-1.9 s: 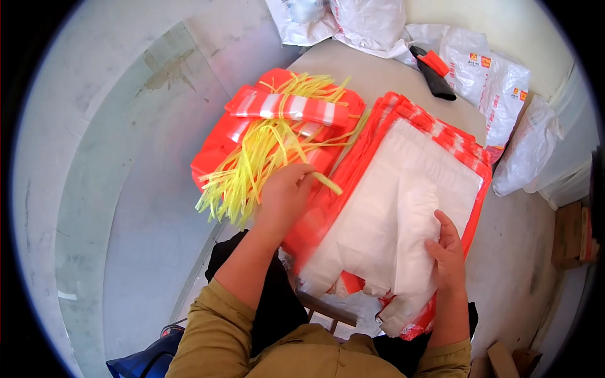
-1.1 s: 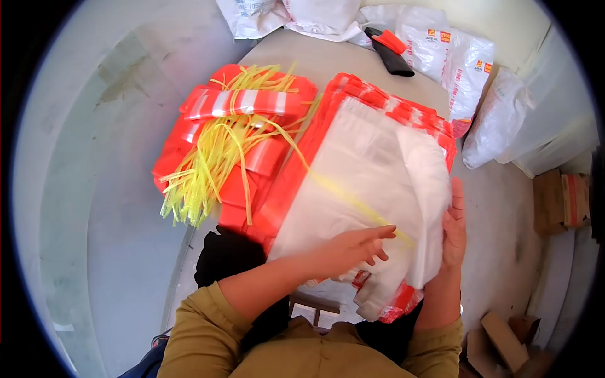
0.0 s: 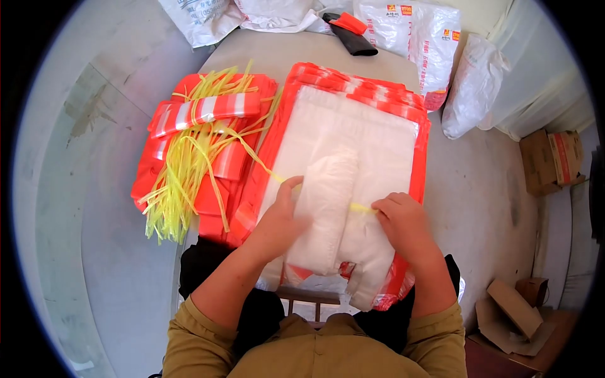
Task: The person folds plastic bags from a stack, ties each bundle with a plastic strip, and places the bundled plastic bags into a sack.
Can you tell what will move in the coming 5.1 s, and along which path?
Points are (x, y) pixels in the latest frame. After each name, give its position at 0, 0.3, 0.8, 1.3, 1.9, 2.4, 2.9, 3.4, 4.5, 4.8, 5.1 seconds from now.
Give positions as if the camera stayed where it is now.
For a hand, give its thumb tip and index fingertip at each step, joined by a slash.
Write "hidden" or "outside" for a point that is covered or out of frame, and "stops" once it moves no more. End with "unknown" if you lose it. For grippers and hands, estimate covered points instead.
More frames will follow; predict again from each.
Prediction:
folded white plastic bag bundle: (326, 208) (326, 207) (337, 207) (339, 208) (346, 205) (341, 200) (342, 200) (348, 209) stops
yellow plastic tie strip: (284, 180) (354, 204) (362, 207) (363, 206) (367, 207) (366, 208) (368, 206) (367, 203) (356, 187) (352, 183) (342, 195)
left hand: (307, 220)/(302, 182) (307, 218)/(299, 179) (310, 213)/(302, 175) (316, 215)/(325, 194) (332, 232)/(343, 204) (342, 253)/(356, 227) (344, 251)/(358, 225) (298, 192)/(306, 174) (287, 217)/(297, 212) (300, 216)/(308, 208) (325, 214)/(333, 204)
right hand: (382, 213)/(378, 206) (405, 218)/(404, 214) (403, 229)/(392, 222) (393, 208)/(387, 207) (378, 208)/(375, 201) (400, 213)/(397, 211) (379, 207)/(374, 201) (371, 207)/(366, 194) (364, 197)/(365, 182) (359, 200)/(358, 192) (348, 210)/(341, 202)

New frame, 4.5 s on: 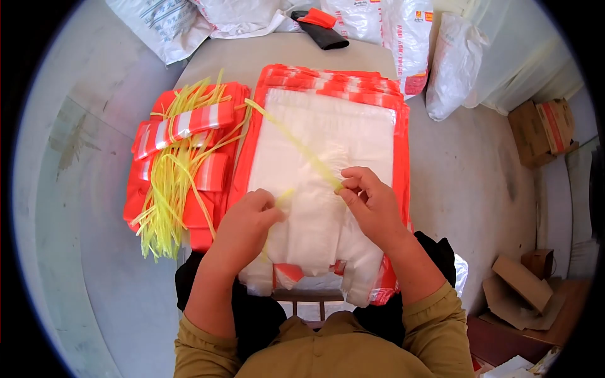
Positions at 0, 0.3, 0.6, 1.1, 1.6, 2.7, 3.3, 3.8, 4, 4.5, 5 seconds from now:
folded white plastic bag bundle: (318, 206) (318, 206) (318, 206) (318, 206) (318, 206) (318, 206) (347, 212) (343, 217) (340, 219) (340, 227) (337, 224)
yellow plastic tie strip: (335, 184) (330, 180) (320, 194) (323, 202) (317, 198) (325, 194) (343, 200) (330, 200) (325, 205) (325, 205) (333, 205)
left hand: (269, 223)/(278, 216) (281, 220)/(287, 211) (306, 215)/(313, 204) (312, 208)/(317, 200) (308, 207)/(310, 196) (301, 203)/(307, 194) (309, 216)/(326, 204) (311, 220)/(327, 208) (307, 215)/(319, 203) (318, 222)/(325, 213) (318, 214)/(322, 201)
right hand: (343, 193)/(343, 177) (340, 197)/(336, 190) (329, 208)/(320, 201) (325, 208)/(323, 203) (330, 202)/(323, 190) (347, 195)/(343, 186) (365, 198)/(365, 193) (337, 201)/(335, 195) (336, 201)/(335, 196) (330, 213)/(329, 207) (330, 210)/(329, 205)

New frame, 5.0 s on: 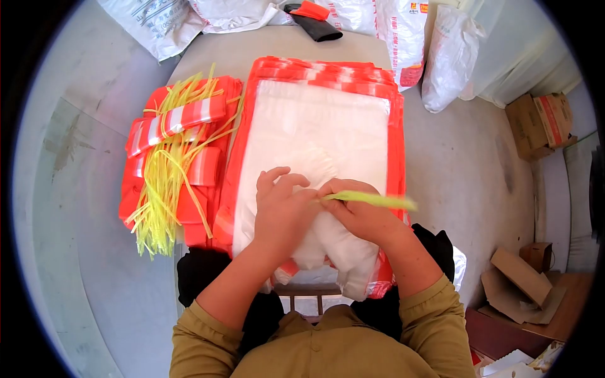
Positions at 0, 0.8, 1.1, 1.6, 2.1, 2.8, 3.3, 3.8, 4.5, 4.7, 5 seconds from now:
folded white plastic bag bundle: (328, 215) (327, 211) (327, 211) (325, 209) (325, 210) (331, 205) (333, 204) (317, 198) (309, 194) stops
yellow plastic tie strip: (326, 197) (323, 197) (322, 199) (323, 199) (324, 200) (327, 199) (330, 201) (318, 194) (313, 202) (313, 200) (313, 196)
left hand: (311, 206)/(315, 193) (315, 208)/(314, 202) (316, 207)/(313, 203) (311, 206)/(311, 201) (313, 207)/(314, 200) (300, 205)/(303, 198) (304, 211)/(308, 200) (309, 208)/(307, 184) (294, 195)/(304, 184) stops
right hand: (323, 202)/(322, 196) (329, 197)/(318, 187) (328, 199)/(319, 191) (329, 205)/(320, 190) (330, 207)/(322, 193) (356, 201)/(349, 184) (350, 206)/(345, 174) (358, 176)/(350, 166) (327, 202)/(329, 199) (328, 199)/(333, 199) (328, 196)/(333, 191)

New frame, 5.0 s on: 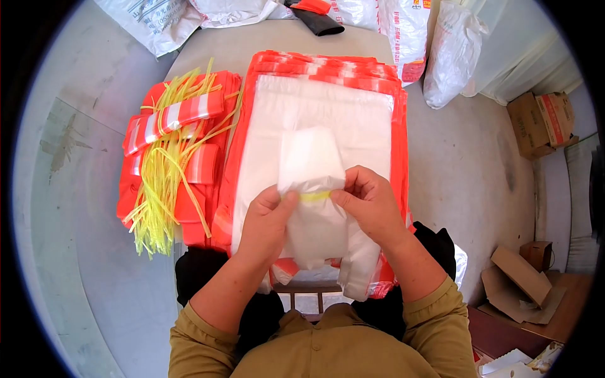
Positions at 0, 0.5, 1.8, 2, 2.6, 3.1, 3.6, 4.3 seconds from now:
folded white plastic bag bundle: (314, 196) (332, 195) (336, 192) (336, 187) (381, 168) (474, 257) (421, 285) (416, 280)
yellow plastic tie strip: (315, 196) (326, 194) (335, 180) (333, 173) (379, 162) (474, 254) (419, 284) (418, 277)
left hand: (293, 191)/(302, 182) (319, 217)/(307, 181) (315, 232)/(322, 209) (313, 227)/(317, 200) (300, 202)/(297, 166) (295, 201)/(298, 166) (286, 194)/(294, 163) (288, 195)/(294, 162)
right hand: (331, 195)/(335, 190) (344, 181)/(342, 159) (361, 154)/(355, 131) (359, 193)/(359, 166) (395, 192)/(388, 164) (471, 276)/(476, 258) (418, 297)/(421, 288) (416, 291)/(419, 286)

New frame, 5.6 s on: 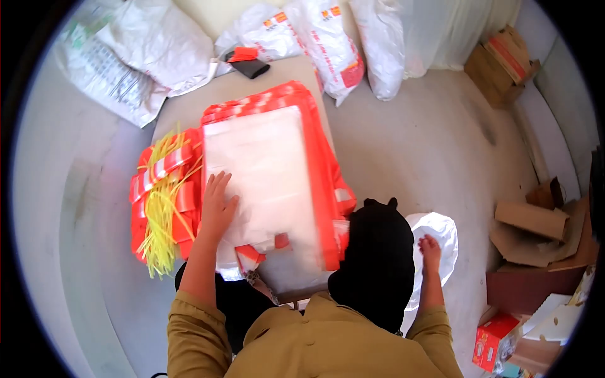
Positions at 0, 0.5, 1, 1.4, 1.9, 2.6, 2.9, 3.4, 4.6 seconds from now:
left hand: (235, 199)/(229, 178) (209, 249)/(199, 232) (209, 264)/(206, 252) (220, 266)/(207, 250) (218, 264)/(210, 250) (221, 260)/(211, 243) (227, 270)/(211, 247) (221, 273)/(210, 255) (250, 251)/(251, 241)
right hand: (424, 239)/(423, 235) (293, 236)/(283, 217) (238, 280)/(221, 268) (273, 250)/(256, 235) (266, 229)/(262, 224) (261, 228)/(256, 223) (262, 232)/(256, 226) (264, 252)/(257, 249) (266, 253)/(256, 251)

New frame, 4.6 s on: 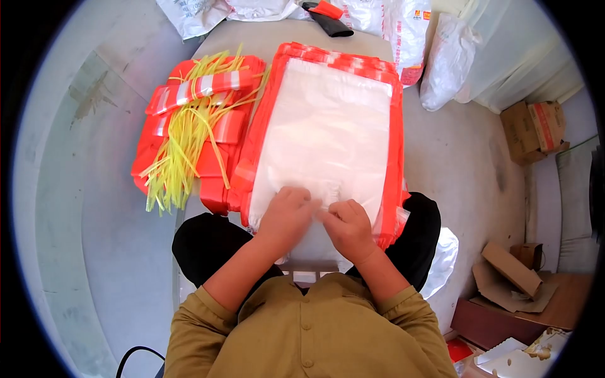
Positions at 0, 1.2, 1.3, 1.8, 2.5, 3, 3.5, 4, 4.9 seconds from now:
flat white plastic bag: (323, 137) (330, 138) (330, 138) (326, 141) (320, 135) (325, 134) (327, 132) (331, 130) (331, 126)
left hand: (309, 213)/(316, 203) (307, 194)/(312, 187) (306, 193)/(310, 186) (311, 206)/(317, 199) (308, 213)/(314, 204) (308, 212)/(314, 203) (315, 202)/(320, 196) (315, 193)/(317, 184) (286, 184)/(291, 169)
right hand: (329, 220)/(321, 215) (380, 193)/(386, 170) (376, 197)/(382, 173) (378, 230)/(369, 218) (340, 193)/(334, 187) (333, 186)/(330, 173) (334, 188)/(328, 177) (333, 209)/(329, 193) (348, 193)/(338, 180)

